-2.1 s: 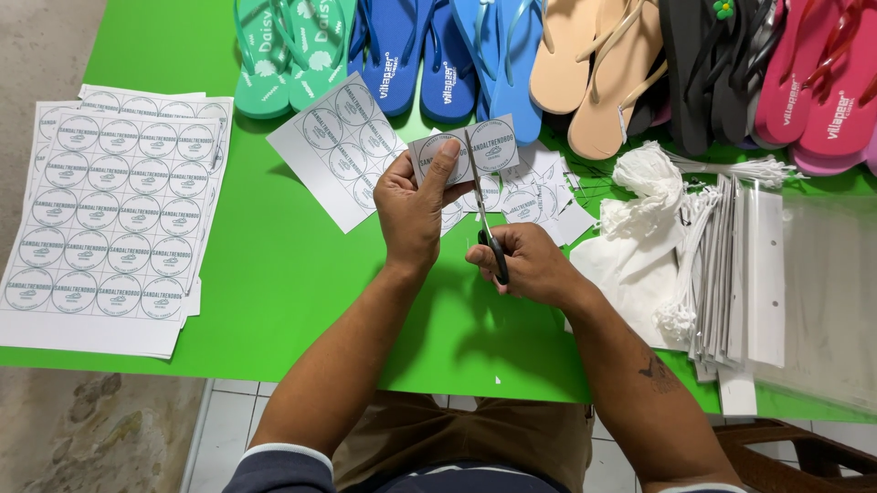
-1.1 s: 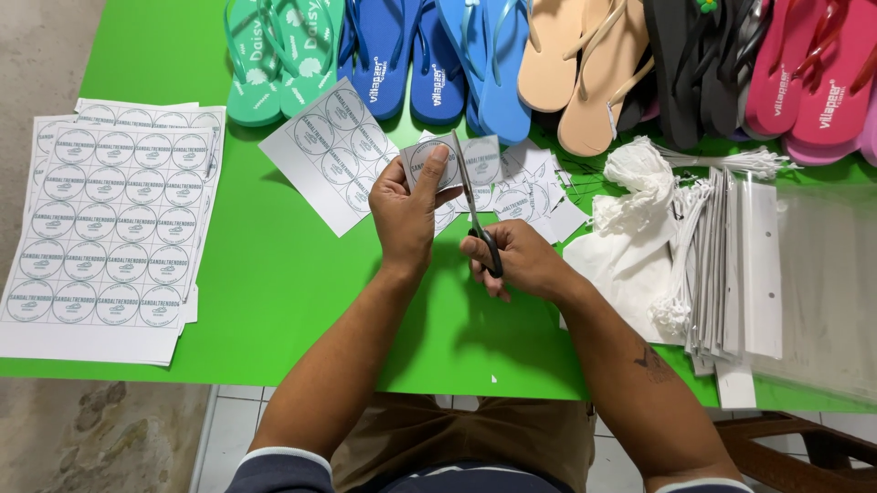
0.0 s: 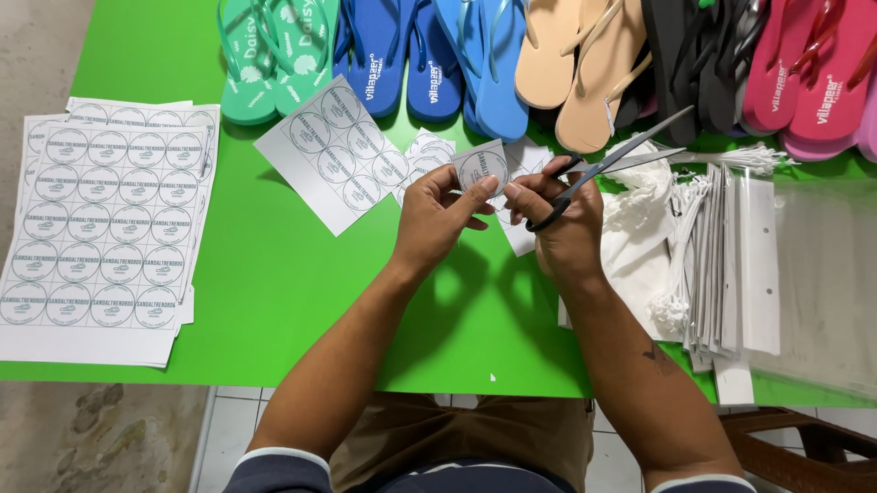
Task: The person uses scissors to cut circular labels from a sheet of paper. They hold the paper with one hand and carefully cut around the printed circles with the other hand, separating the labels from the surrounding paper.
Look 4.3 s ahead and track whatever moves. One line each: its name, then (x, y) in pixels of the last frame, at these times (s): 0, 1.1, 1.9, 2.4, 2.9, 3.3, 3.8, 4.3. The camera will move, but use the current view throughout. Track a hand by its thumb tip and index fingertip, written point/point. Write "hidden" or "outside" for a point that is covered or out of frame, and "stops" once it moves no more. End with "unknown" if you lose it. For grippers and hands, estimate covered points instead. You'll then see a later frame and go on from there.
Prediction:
black-handled scissors: (589, 173) (481, 221) (480, 219) (479, 219) (478, 218) (584, 165) (485, 215) (485, 215)
square paper label with round logo: (481, 168) (443, 143) (442, 143) (438, 142) (436, 141) (465, 160) (427, 142) (446, 152)
left hand: (496, 180)/(487, 187) (452, 151)/(447, 164) (452, 149)/(445, 162) (449, 149)/(442, 161) (445, 149)/(439, 162) (474, 167)/(464, 176) (430, 139)/(434, 152) (448, 151)/(448, 166)
right hand: (513, 184)/(545, 171) (462, 244)/(475, 272) (462, 240)/(473, 273) (460, 238)/(474, 272) (456, 239)/(477, 271) (533, 174)/(522, 180) (467, 244)/(483, 262) (470, 242)/(489, 266)

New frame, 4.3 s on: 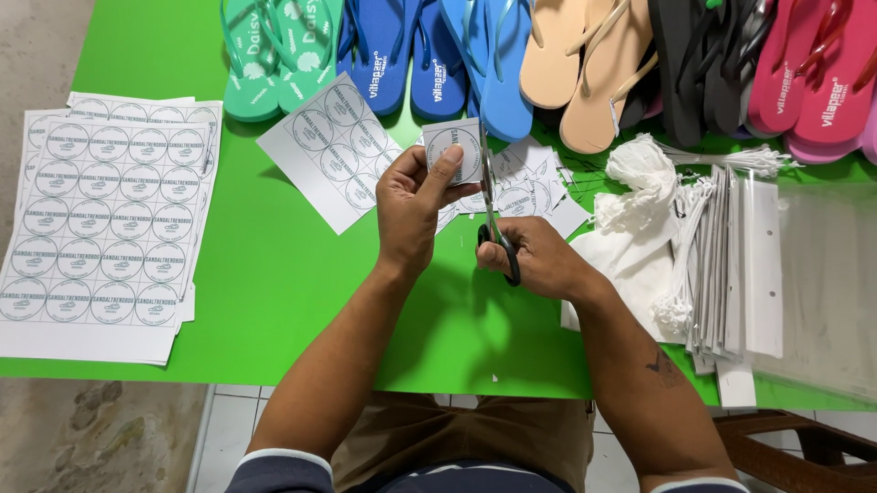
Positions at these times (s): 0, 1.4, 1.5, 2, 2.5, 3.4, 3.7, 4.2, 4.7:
black-handled scissors: (491, 215) (505, 195) (529, 184) (601, 169) (586, 170) (490, 218) stops
square paper label with round logo: (452, 151) (475, 165) (473, 163) (494, 192) (489, 171) (457, 146) stops
left hand: (454, 150)/(454, 165) (478, 166)/(472, 181) (477, 166)/(471, 181) (503, 195)/(490, 199) (498, 180)/(488, 187) (470, 154)/(463, 166) stops
right hand: (475, 241)/(493, 266) (482, 218)/(489, 249) (497, 198)/(499, 229) (521, 187)/(550, 180) (510, 191)/(531, 189) (473, 243)/(485, 266) stops

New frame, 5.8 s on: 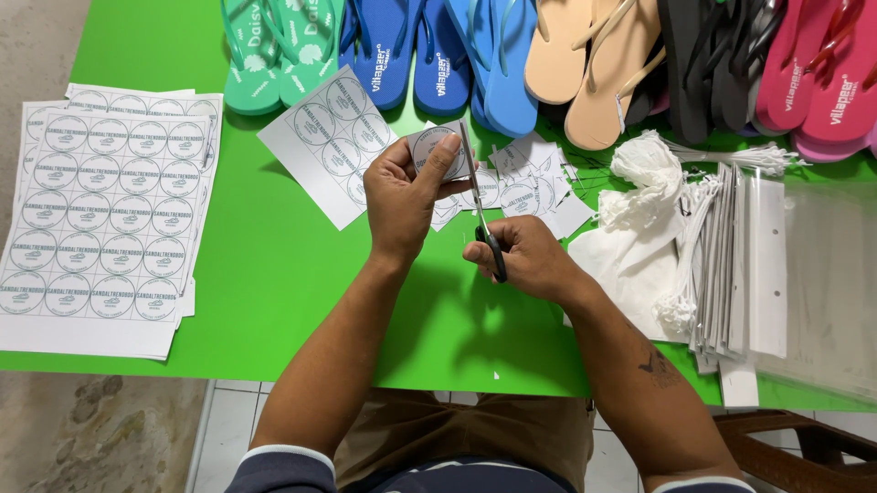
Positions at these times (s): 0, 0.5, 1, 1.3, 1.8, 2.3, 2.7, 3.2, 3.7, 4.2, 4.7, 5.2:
black-handled scissors: (480, 214) (517, 190) (613, 158) (601, 157) (594, 152) (593, 155) (593, 163) (544, 172) (640, 164) (622, 165) (543, 173) (491, 219)
square paper label with round logo: hidden hidden (481, 184) (481, 184) (473, 183) (446, 183) stops
small paper sheet of round labels: (330, 144) (330, 144) (330, 144) (330, 144) (330, 144) (330, 144) (327, 126) (450, 234) (509, 133) (495, 144) (396, 70) (374, 59)
left hand: (454, 139)/(450, 148) (462, 139)/(460, 150) (451, 154)/(447, 146) (451, 167)/(433, 131) (462, 193)/(449, 155) (278, 134)/(217, 147) (259, 105)/(257, 115) (451, 163)/(447, 150) (490, 166)/(482, 162) (504, 177)/(480, 169) (417, 125)/(394, 125) (403, 113)/(381, 120)
right hand: (461, 246)/(484, 270) (487, 209)/(491, 242) (595, 155)/(554, 196) (580, 162)/(533, 183) (576, 162)/(524, 170) (561, 166)/(533, 173) (540, 168)/(533, 170) (496, 207)/(522, 178) (578, 150)/(616, 159) (560, 153)/(599, 155) (515, 190)/(505, 213) (472, 246)/(498, 274)

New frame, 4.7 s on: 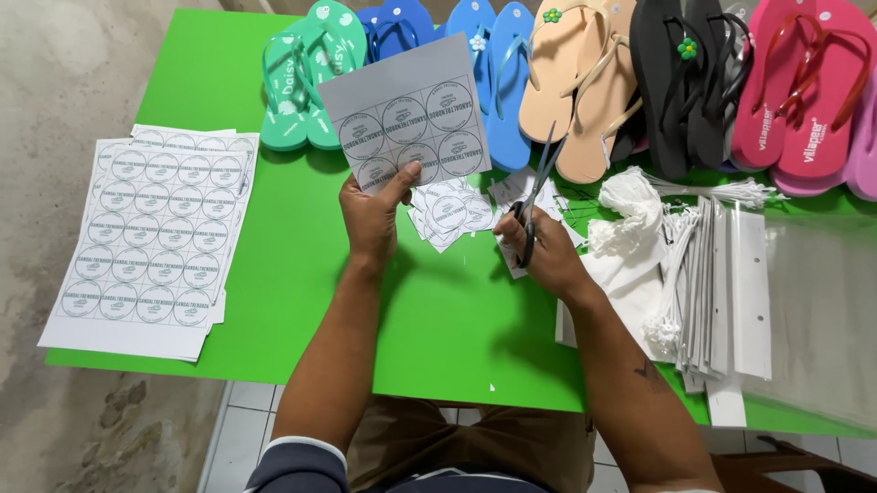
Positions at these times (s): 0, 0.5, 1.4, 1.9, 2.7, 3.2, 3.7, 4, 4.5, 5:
black-handled scissors: (532, 203) (485, 242) (484, 238) (486, 237) (486, 237) (486, 237) (485, 235) stops
small paper sheet of round labels: (406, 116) (386, 108) (450, 134) (455, 133) (459, 134) (459, 134) (455, 132) (452, 130) (448, 130) (444, 126)
left hand: (422, 162)/(402, 161) (409, 152)/(391, 157) (454, 181)/(437, 174) (455, 184)/(441, 176) (458, 186)/(443, 176) (458, 186)/(445, 177) (456, 184)/(443, 178) (455, 183)/(441, 176) (455, 178)/(438, 174) (452, 180)/(432, 173)
right hand: (506, 217)/(500, 237) (468, 265)/(492, 292) (467, 260)/(486, 283) stops

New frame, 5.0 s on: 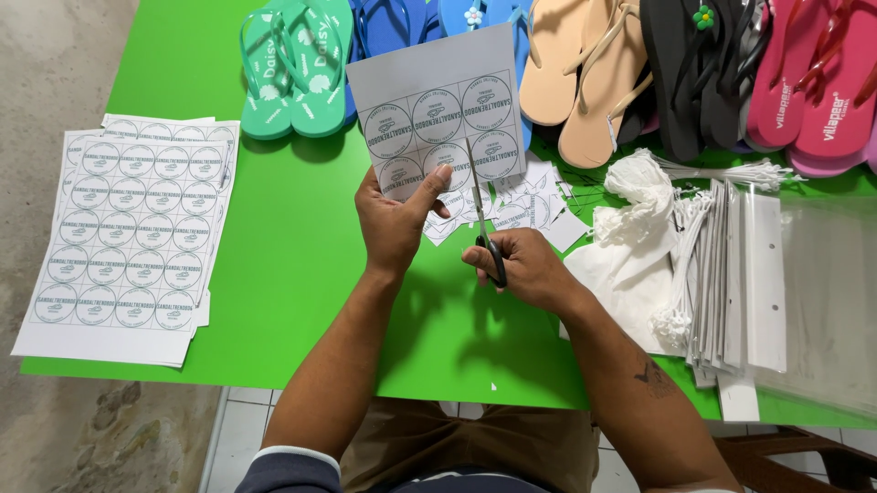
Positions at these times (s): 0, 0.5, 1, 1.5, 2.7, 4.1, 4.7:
small paper sheet of round labels: (437, 110) (444, 113) (456, 121) (461, 127) (426, 152) (442, 162) (440, 163)
left hand: (447, 169)/(425, 162) (455, 172)/(431, 166) (462, 177)/(439, 170) (469, 181)/(445, 173) (450, 169)/(424, 158) (459, 186)/(438, 167) (462, 188)/(443, 170)

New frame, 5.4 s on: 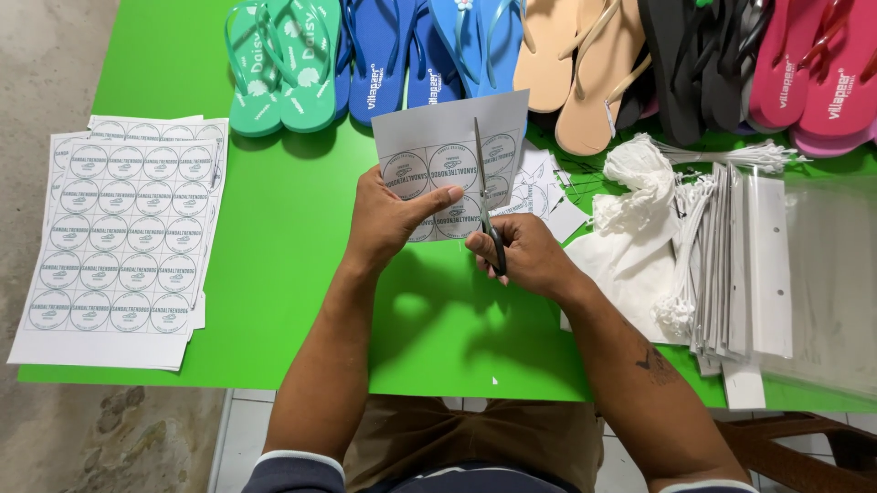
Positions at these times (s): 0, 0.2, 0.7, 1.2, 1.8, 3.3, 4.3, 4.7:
black-handled scissors: (484, 207) (484, 206) (487, 204) (490, 202) (497, 196) (598, 158) (594, 159) (501, 201)
small paper sheet of round labels: (449, 164) (451, 166) (449, 169) (441, 175) (440, 180) (357, 185) stops
paper strip with two round labels: hidden hidden hidden (508, 152) (508, 165) (492, 172) (471, 163) (413, 125)
left hand: (470, 191)/(447, 173) (469, 191)/(447, 175) (472, 195)/(452, 177) (472, 197)/(454, 178) (472, 202)/(456, 183) (479, 181)/(468, 185) (466, 172)/(463, 171) (411, 142)/(410, 137)
right hand: (466, 232)/(482, 264) (466, 231)/(482, 263) (468, 228)/(484, 262) (471, 225)/(485, 259) (476, 215)/(490, 252) (530, 161)/(532, 173) (526, 169)/(543, 160) (487, 223)/(470, 240)

